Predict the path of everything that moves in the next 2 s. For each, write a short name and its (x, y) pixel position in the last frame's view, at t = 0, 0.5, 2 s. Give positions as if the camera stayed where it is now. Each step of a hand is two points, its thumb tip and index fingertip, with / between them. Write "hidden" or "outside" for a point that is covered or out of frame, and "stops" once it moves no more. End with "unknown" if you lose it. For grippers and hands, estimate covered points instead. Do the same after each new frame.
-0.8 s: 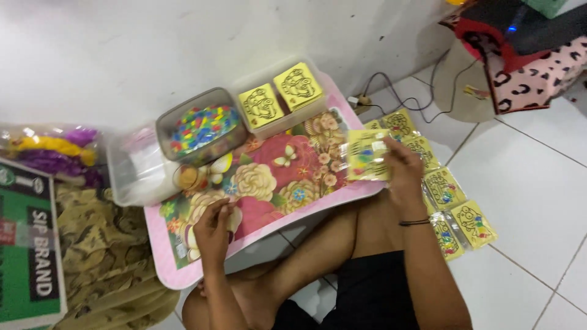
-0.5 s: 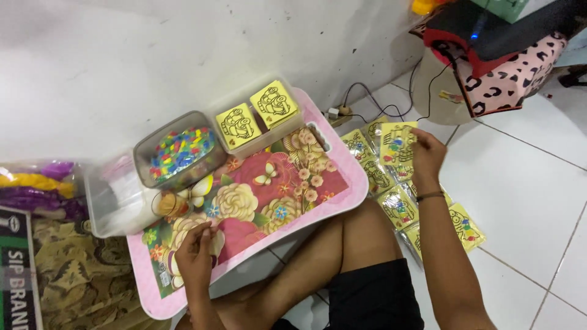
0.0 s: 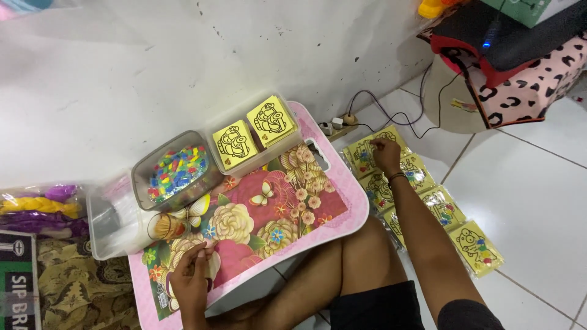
left hand: (202, 254)/(206, 246) (203, 252)/(207, 243) (185, 262)/(190, 251)
right hand: (378, 151)/(370, 142) (376, 141)/(370, 135) (121, 228)/(107, 225)

